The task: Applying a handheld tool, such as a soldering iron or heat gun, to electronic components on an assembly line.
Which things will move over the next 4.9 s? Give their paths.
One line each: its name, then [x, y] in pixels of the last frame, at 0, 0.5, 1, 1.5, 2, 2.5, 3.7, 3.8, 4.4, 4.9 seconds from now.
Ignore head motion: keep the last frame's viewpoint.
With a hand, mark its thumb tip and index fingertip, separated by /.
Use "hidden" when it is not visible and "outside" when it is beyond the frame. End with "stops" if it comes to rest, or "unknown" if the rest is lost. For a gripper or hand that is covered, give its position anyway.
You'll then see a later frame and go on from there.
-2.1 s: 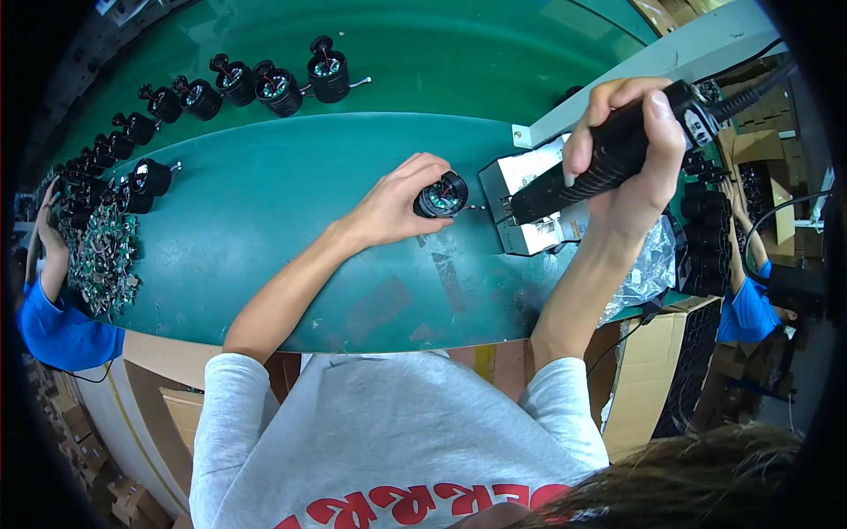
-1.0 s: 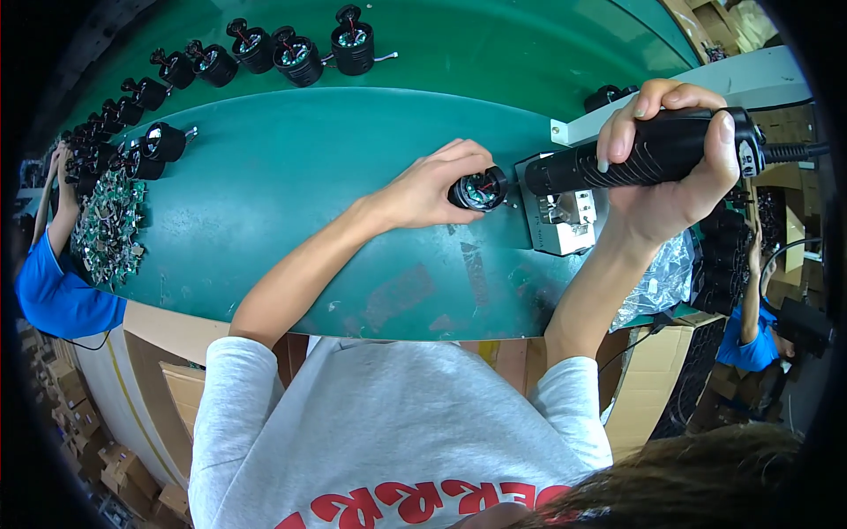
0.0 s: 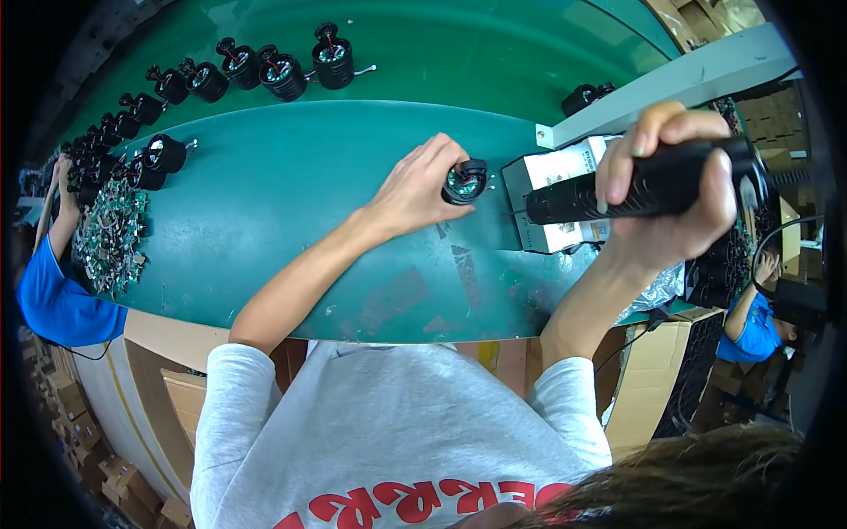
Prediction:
black electric screwdriver: [642, 183] [641, 158] [612, 162] [599, 160] [651, 166] [687, 230] [627, 148] [622, 146] [643, 170] [614, 163]
black cylindrical housing with circuit board: [463, 183] [456, 181] [468, 186] [466, 184] [388, 58] [381, 64] stops
black cylindrical housing with circuit board: [582, 101] [582, 101] [582, 101] [582, 101] [582, 101] [569, 94] [478, 199] [478, 199] [476, 188] [474, 186]
left hand: [460, 205]/[465, 168] [457, 211]/[456, 176] [471, 205]/[459, 180] [466, 205]/[461, 178] [402, 89]/[383, 40] [551, 98]/[552, 60] [456, 220]/[491, 189] [456, 220]/[490, 190] [476, 205]/[472, 179] [478, 200]/[468, 174]
right hand: [711, 153]/[672, 121] [685, 122]/[640, 99] [683, 139]/[647, 109] [652, 143]/[615, 115] [706, 137]/[673, 108] [768, 240]/[742, 190] [663, 107]/[624, 87] [654, 106]/[615, 87] [699, 137]/[662, 106] [673, 135]/[630, 105]

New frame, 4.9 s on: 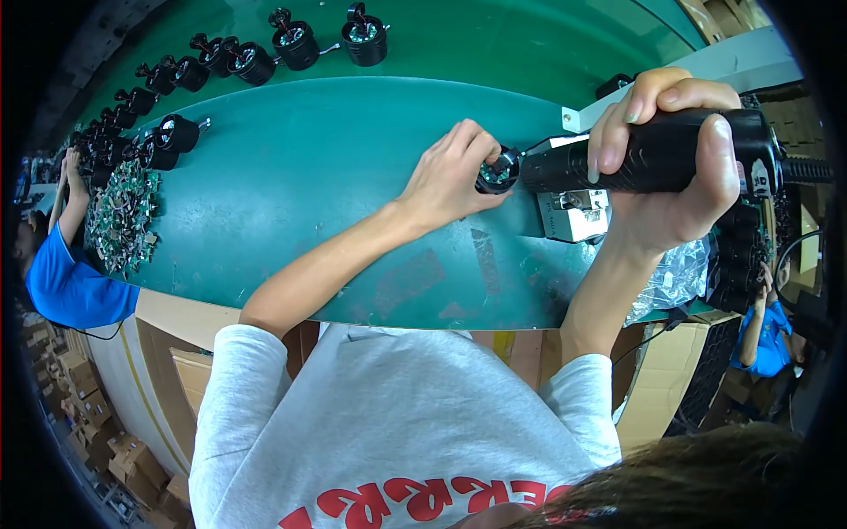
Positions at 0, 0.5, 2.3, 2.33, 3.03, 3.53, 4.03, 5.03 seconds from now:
black electric screwdriver: [651, 155] [635, 153] [672, 185] [672, 186] [679, 186] [681, 193] [640, 147] [674, 177]
black cylindrical housing with circuit board: [495, 171] [492, 168] [356, 4] stops
black cylindrical housing with circuit board: [157, 152] [157, 152] [157, 152] [157, 152] [150, 171] [436, 179] [449, 174] [463, 160]
left hand: [499, 186]/[490, 157] [495, 183]/[492, 149] [180, 131]/[158, 137] [177, 138]/[155, 143] [167, 170]/[143, 176] [432, 203]/[440, 170] [443, 194]/[461, 164] [467, 179]/[457, 150]
right hand: [716, 129]/[671, 91] [661, 150]/[629, 107] [741, 162]/[717, 134] [741, 163]/[717, 135] [744, 168]/[724, 136] [769, 208]/[753, 160] [723, 136]/[684, 88] [742, 161]/[707, 124]

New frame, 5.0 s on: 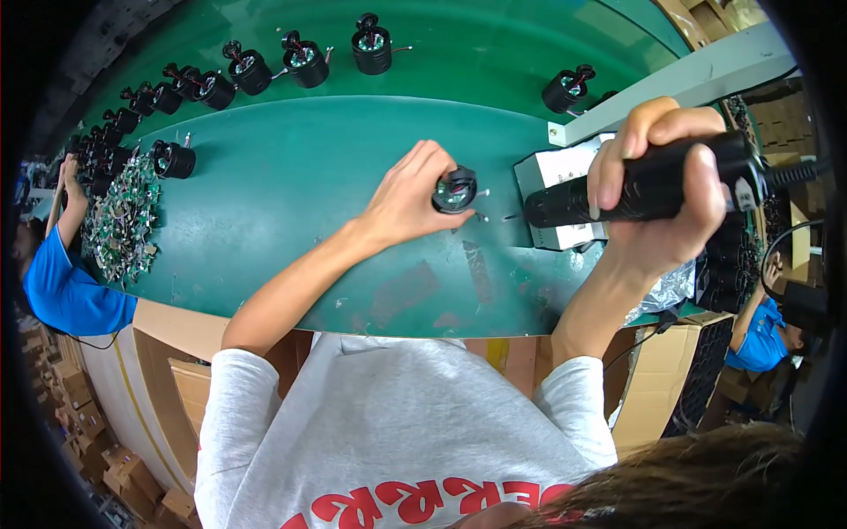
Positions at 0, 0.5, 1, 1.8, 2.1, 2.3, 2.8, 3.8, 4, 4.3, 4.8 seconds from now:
black electric screwdriver: [642, 184] [601, 168] [615, 194] [701, 217] [705, 219] [700, 207] [642, 153] [647, 177] [631, 171] [622, 168] [652, 192]
black cylindrical housing with circuit board: [454, 190] [468, 188] [464, 173] [394, 57] stops
black cylindrical housing with circuit board: [565, 90] [565, 90] [565, 90] [556, 73] [539, 78] [500, 146] [482, 194] [489, 186] [484, 189] [484, 190] [479, 171]
left hand: [459, 209]/[448, 182] [476, 194]/[458, 178] [470, 182]/[457, 161] [550, 91]/[541, 56] [532, 107]/[524, 69] [484, 170]/[486, 134] [475, 218]/[491, 191] [486, 201]/[477, 169] [488, 201]/[477, 171] [488, 202]/[478, 173] [482, 178]/[475, 143]
right hand: [704, 158]/[666, 130] [670, 140]/[622, 109] [661, 207]/[631, 152] [773, 211]/[753, 179] [778, 219]/[762, 186] [772, 207]/[753, 167] [693, 117]/[664, 95] [700, 143]/[664, 115] [684, 141]/[647, 112] [665, 134]/[631, 108] [700, 165]/[676, 137]

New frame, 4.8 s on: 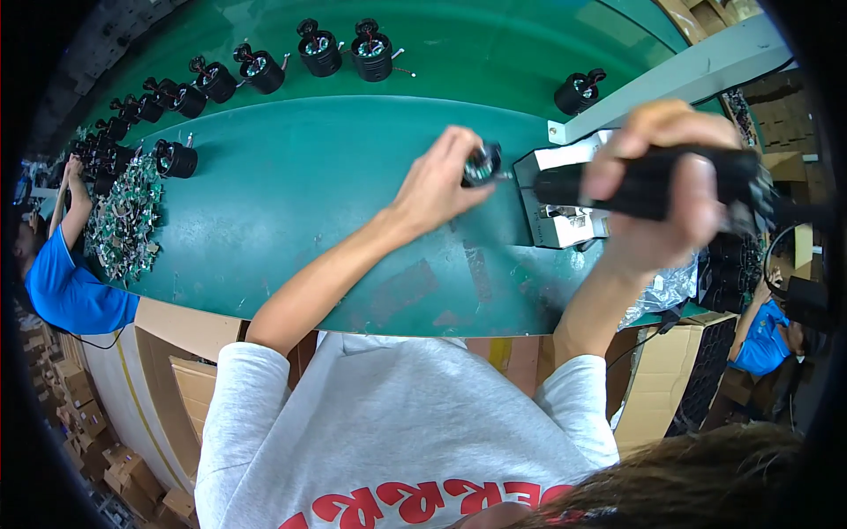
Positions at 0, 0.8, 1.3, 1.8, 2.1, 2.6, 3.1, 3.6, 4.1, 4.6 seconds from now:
black electric screwdriver: [648, 183] [704, 221] [692, 186] [638, 146] [627, 137] [655, 161] [627, 157] [624, 170] [667, 175] [710, 219]
black cylindrical housing with circuit board: [479, 164] [401, 55] stops
black cylindrical housing with circuit board: [577, 93] [575, 88] [488, 143] [485, 197] [486, 195] [483, 195] [490, 196] [486, 191] [461, 55] [443, 61]
left hand: [482, 174]/[475, 139] [574, 106]/[569, 72] [485, 162]/[487, 121] [473, 223]/[479, 189] [472, 224]/[479, 189] [474, 222]/[476, 186] [488, 210]/[486, 180] [483, 202]/[485, 167] [477, 78]/[464, 34] [590, 115]/[589, 90]
right hand: [696, 157]/[672, 129] [784, 226]/[764, 182] [761, 186]/[736, 139] [680, 107]/[644, 85] [639, 96]/[611, 86] [691, 113]/[663, 96] [667, 121]/[631, 105] [629, 158]/[599, 126] [725, 142]/[690, 108] [784, 225]/[763, 181]

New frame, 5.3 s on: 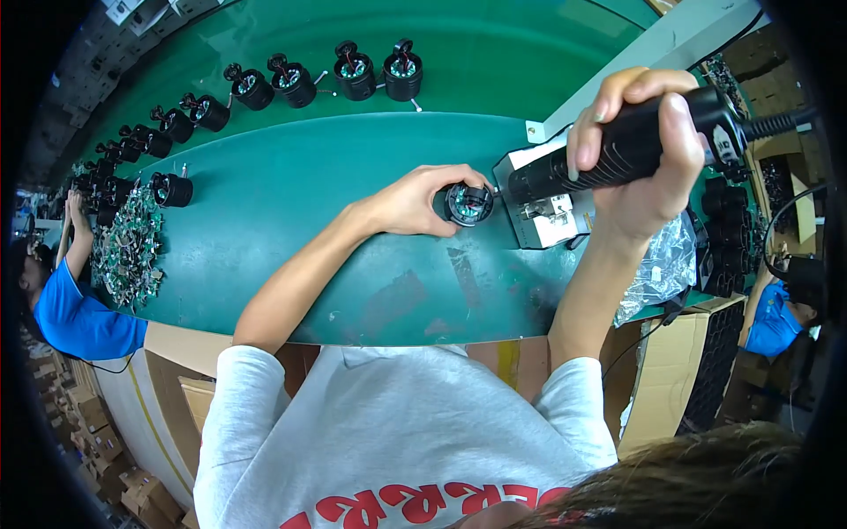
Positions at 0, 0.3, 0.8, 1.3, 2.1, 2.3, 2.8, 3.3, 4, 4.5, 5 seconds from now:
black electric screwdriver: [625, 148] [603, 133] [590, 127] [629, 138] [583, 138] [570, 136] [654, 180] [668, 201] [719, 237] [729, 233] [636, 141]
black cylindrical housing with circuit board: [464, 202] [463, 202] [463, 203] [459, 187] [460, 188] [459, 189] [457, 141] [419, 78] stops
black cylindrical housing with circuit board: hidden hidden hidden hidden hidden hidden hidden hidden [585, 85] [557, 58] [499, 188]
left hand: [451, 223]/[478, 190] [450, 227]/[479, 193] [452, 229]/[482, 193] [465, 211]/[464, 179] [469, 203]/[457, 175] [469, 201]/[457, 175] [463, 160]/[455, 123] [508, 78]/[507, 33] [586, 115]/[595, 97] [549, 94]/[542, 69] [460, 228]/[475, 193]
right hand: [682, 111]/[643, 87] [648, 88]/[609, 71] [616, 81]/[582, 66] [669, 104]/[640, 88] [633, 93]/[585, 76] [609, 94]/[569, 79] [691, 142]/[675, 113] [746, 181]/[722, 141] [795, 280]/[781, 223] [790, 270]/[779, 219] [685, 113]/[653, 89]

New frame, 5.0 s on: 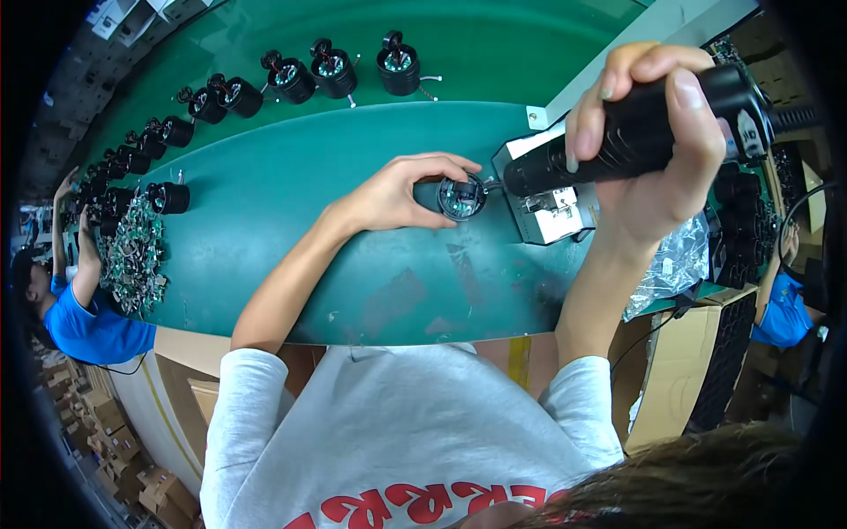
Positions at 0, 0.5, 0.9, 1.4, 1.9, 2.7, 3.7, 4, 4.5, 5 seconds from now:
black electric screwdriver: [633, 134] [599, 118] [585, 113] [613, 133] [580, 128] [639, 120] [578, 238] [616, 238] [673, 228] [671, 234]
black cylindrical housing with circuit board: [459, 196] [460, 195] [462, 196] [453, 185] [458, 186] [454, 75] [408, 54] stops
black cylindrical housing with circuit board: [168, 198] [168, 198] [168, 198] [168, 198] [168, 198] [168, 198] [169, 188] [240, 187] [377, 210] [388, 216]
left hand: [447, 223]/[462, 186] [449, 221]/[472, 184] [450, 219]/[469, 184] [469, 207]/[451, 173] [474, 211]/[459, 175] [465, 96]/[449, 61] [183, 181]/[161, 190] [260, 194]/[234, 175] [382, 220]/[378, 199] [379, 219]/[386, 205]
right hand: [696, 99]/[653, 67] [624, 57]/[591, 48] [562, 57]/[530, 45] [653, 81]/[609, 56] [614, 85]/[561, 66] [652, 63]/[637, 59] [681, 167]/[713, 96] [730, 199]/[756, 134] [776, 230]/[806, 165] [779, 253]/[812, 185]

